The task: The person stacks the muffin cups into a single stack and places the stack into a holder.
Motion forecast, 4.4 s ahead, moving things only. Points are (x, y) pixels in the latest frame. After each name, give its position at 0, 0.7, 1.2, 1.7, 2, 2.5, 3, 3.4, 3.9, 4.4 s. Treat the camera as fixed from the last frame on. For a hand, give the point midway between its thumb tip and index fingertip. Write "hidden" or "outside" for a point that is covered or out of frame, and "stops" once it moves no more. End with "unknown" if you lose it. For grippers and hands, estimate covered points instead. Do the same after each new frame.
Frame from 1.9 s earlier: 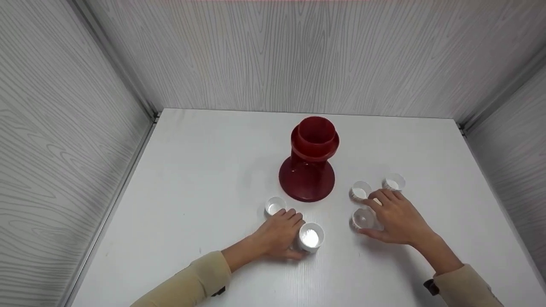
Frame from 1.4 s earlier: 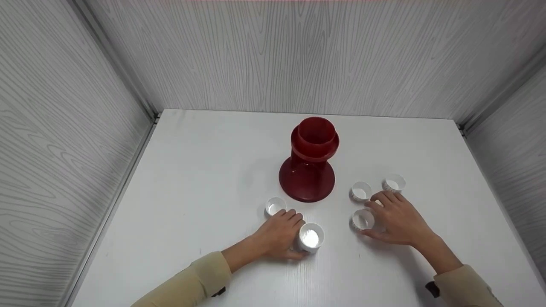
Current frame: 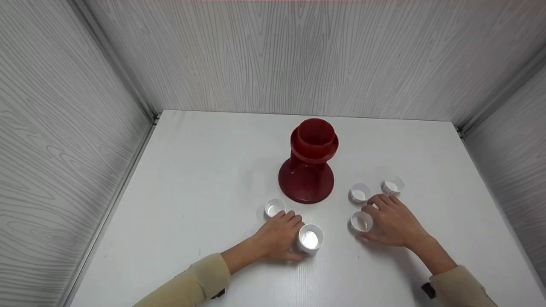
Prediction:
white paper muffin cup: (361, 223) (357, 222) (350, 222) (343, 222) (338, 223) (334, 223) (332, 224) (325, 228) (321, 231) (318, 233)
right hand: (358, 218) (354, 217) (347, 218) (339, 218) (334, 218) (331, 219) (327, 220) (321, 223) (317, 226) (314, 229)

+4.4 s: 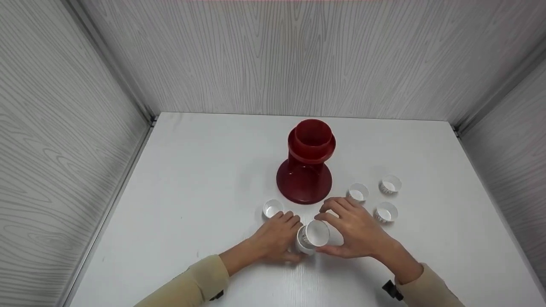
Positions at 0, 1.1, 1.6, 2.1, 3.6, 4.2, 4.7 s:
right hand: (312, 229) (308, 233) (306, 233) (306, 234) (327, 220) (339, 204) (346, 196)

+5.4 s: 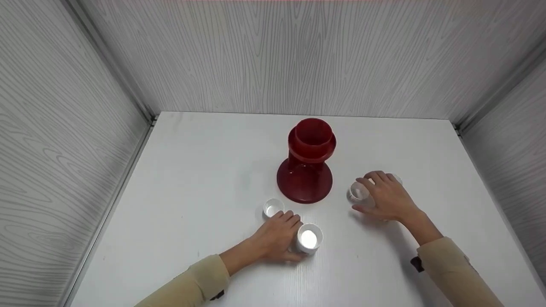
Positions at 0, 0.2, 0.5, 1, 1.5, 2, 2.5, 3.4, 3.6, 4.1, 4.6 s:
white paper muffin cup: (358, 192) (358, 192) (359, 192) (358, 192) (358, 193) (357, 197) (353, 199) (345, 205) (342, 206) (338, 210) (334, 214)
right hand: (352, 189) (353, 189) (354, 188) (355, 188) (355, 189) (354, 192) (350, 195) (340, 202) (338, 203) (334, 206) (329, 210)

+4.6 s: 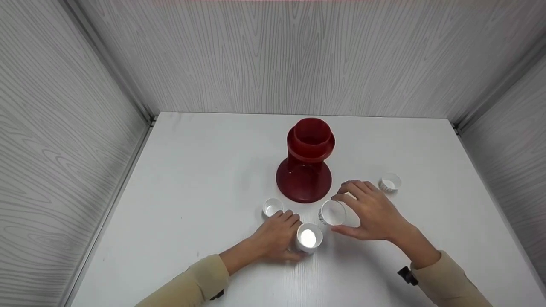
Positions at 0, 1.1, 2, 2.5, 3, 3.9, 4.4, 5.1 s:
white paper muffin cup: (333, 213) (318, 228) (313, 233) stops
right hand: (328, 209) (313, 223) (309, 228) stops

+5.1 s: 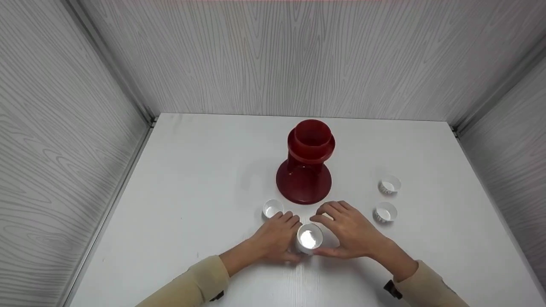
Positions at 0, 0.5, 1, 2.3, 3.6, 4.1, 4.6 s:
right hand: (308, 232) (321, 226) (336, 218) (373, 206) (382, 208) stops

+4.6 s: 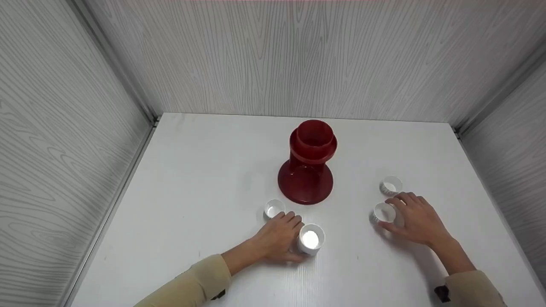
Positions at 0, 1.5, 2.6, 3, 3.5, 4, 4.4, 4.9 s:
white paper muffin cup: (384, 213) (360, 218) (343, 222) (333, 226) (323, 230) (318, 232) (314, 234) (313, 235)
right hand: (380, 208) (356, 214) (336, 217) (327, 222) (317, 225) (312, 227) (310, 229) (308, 230)

